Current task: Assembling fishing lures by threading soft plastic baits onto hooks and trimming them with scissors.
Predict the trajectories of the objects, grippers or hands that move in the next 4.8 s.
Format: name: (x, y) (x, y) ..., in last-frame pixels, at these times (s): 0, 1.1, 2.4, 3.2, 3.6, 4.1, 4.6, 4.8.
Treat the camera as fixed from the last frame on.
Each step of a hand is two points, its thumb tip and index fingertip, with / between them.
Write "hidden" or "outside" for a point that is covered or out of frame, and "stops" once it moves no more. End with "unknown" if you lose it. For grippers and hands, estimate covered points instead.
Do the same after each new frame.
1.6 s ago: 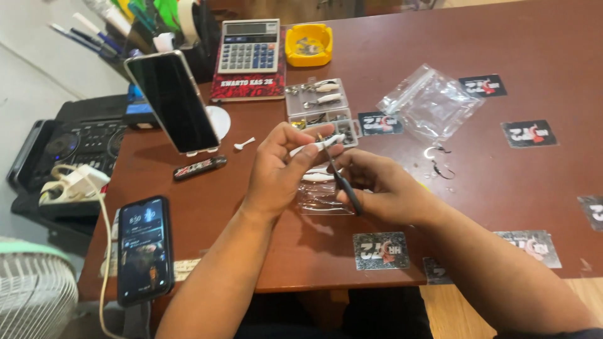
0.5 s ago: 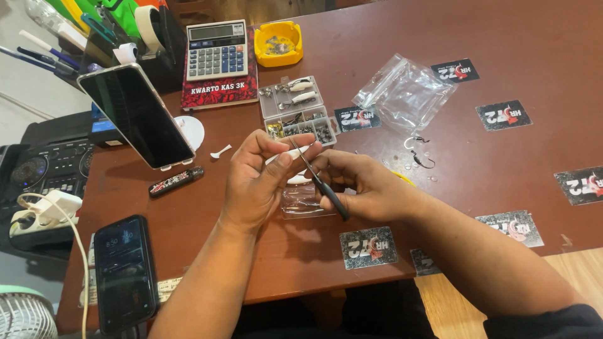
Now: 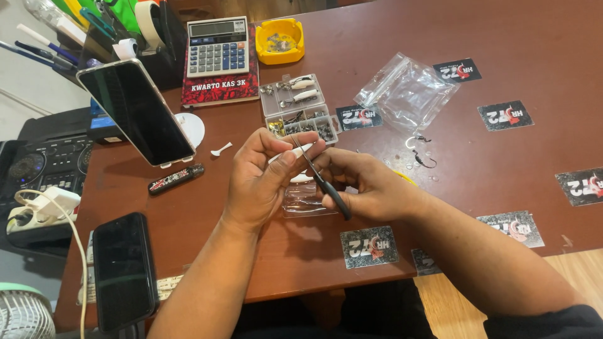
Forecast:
black and red scissors: (321, 183) (322, 184) (323, 186) (323, 187) (321, 187) (327, 188) (344, 139) (350, 135)
white soft bait body: (296, 152) (297, 153) (295, 154) (296, 156) (294, 157) (288, 159) (295, 165) (294, 167)
left hand: (290, 152)/(286, 149) (286, 152)/(282, 150) (296, 159)/(291, 155) (297, 162)/(292, 158) (297, 161)/(291, 158) (293, 161)/(289, 158) (304, 168)/(299, 160) (304, 171)/(298, 160)
right hand: (319, 203)/(310, 182) (318, 203)/(308, 182) (319, 203)/(311, 183) (319, 204)/(312, 185) (318, 204)/(311, 184) (325, 206)/(315, 180) (352, 156)/(345, 124) (354, 147)/(350, 120)

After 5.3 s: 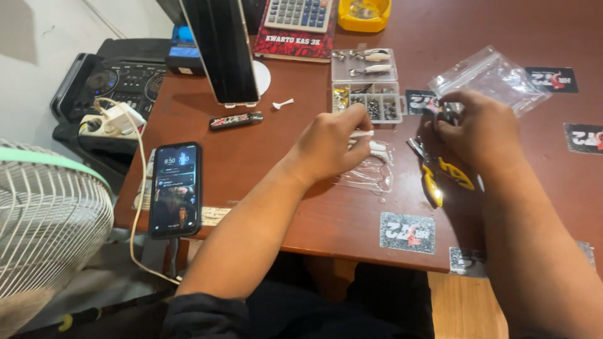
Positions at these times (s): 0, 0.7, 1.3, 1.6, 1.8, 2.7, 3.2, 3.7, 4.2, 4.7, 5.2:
white soft bait body: (361, 135) (371, 139) (373, 141) hidden hidden hidden (384, 140) (387, 134) (372, 130) (381, 150) (390, 139)
left hand: (365, 140)/(365, 131) (372, 141)/(372, 138) (370, 145)/(371, 136) (369, 145)/(374, 130) (370, 145)/(372, 131) (371, 144)/(373, 134) (386, 142)/(388, 133) (396, 139)/(397, 126) (382, 132)/(382, 118) (381, 161)/(379, 132) (220, 176)/(172, 152)
right hand: (440, 125)/(445, 99) (440, 130)/(444, 107) (439, 131)/(445, 112) (440, 128)/(447, 112) (440, 127)/(446, 111) (436, 123)/(446, 107) (391, 148)/(387, 128) (389, 142)/(386, 119) (420, 124)/(409, 112) (392, 142)/(388, 146) (401, 132)/(398, 136)

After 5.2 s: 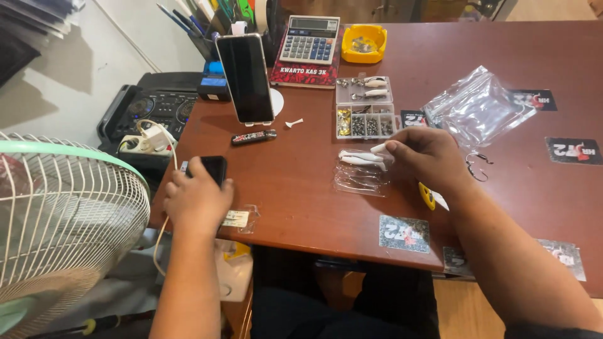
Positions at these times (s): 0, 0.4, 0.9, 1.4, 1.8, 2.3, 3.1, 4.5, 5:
white soft bait body: (380, 148) (382, 146) (375, 156) (379, 154) (383, 156) (385, 152) (387, 149) (387, 152) (387, 158)
left hand: (232, 182)/(193, 161) (224, 191)/(193, 159) (317, 188)/(315, 145) (375, 165)/(377, 142) (372, 156)/(377, 140) (330, 129)/(329, 125) (284, 163)/(267, 159) (353, 156)/(343, 143) (381, 157)/(380, 140)
right hand: (388, 142)/(387, 145) (391, 141)/(390, 143) (380, 153)/(376, 154) (386, 149)/(381, 149) (390, 155)/(384, 148) (392, 148)/(384, 147) (394, 145)/(385, 146) (393, 148)/(386, 148) (394, 155)/(394, 161)

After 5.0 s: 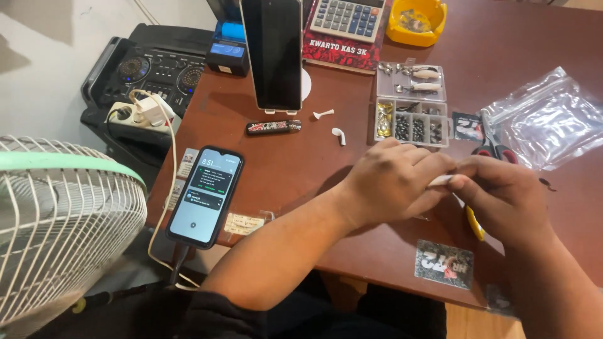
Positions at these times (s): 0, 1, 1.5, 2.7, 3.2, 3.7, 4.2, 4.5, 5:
white soft bait body: (442, 180) (453, 175) (456, 174) (459, 175) (458, 176) (448, 175) (450, 185) (457, 186) (454, 188)
left hand: (445, 186)/(448, 165) (437, 176)/(442, 160) (436, 170)/(435, 161) (434, 168)/(431, 169) (434, 168)/(429, 171) (430, 171)/(427, 164) (258, 208)/(243, 182) (234, 234)/(198, 189) (232, 236)/(198, 190)
right hand: (453, 178)/(450, 184) (468, 171)/(460, 180) (475, 172)/(463, 181) (466, 173)/(460, 179) (464, 172)/(461, 183) (461, 178)/(462, 182) (459, 181)/(468, 196) (465, 180)/(474, 192) (468, 184)/(472, 195)

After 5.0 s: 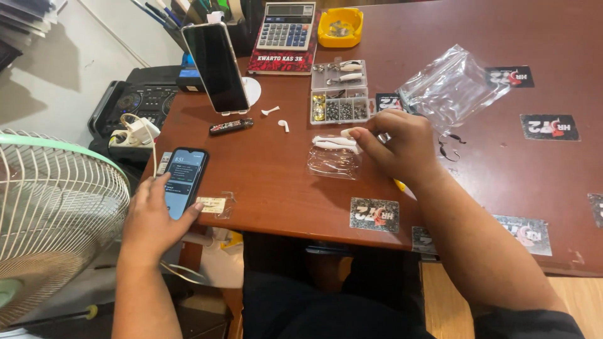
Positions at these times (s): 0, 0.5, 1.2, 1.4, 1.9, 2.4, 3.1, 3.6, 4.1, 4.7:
left hand: (199, 209)/(168, 173) (190, 215)/(163, 183) (192, 215)/(167, 185) (190, 225)/(170, 192) (188, 228)/(171, 199) (192, 226)/(178, 194) (184, 223)/(164, 196) (187, 219)/(162, 189) (193, 216)/(161, 186) (201, 188)/(173, 159)

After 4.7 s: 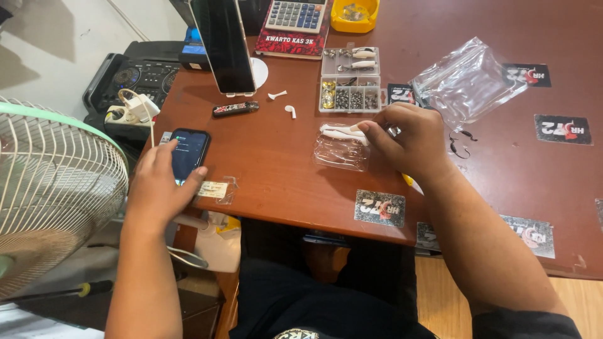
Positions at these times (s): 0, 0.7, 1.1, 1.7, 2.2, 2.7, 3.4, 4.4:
left hand: (202, 172)/(174, 140) (200, 172)/(171, 145) (194, 193)/(166, 162) (199, 195)/(167, 159) (201, 191)/(169, 158) (186, 215)/(161, 177) (182, 215)/(158, 182) (185, 213)/(159, 174)

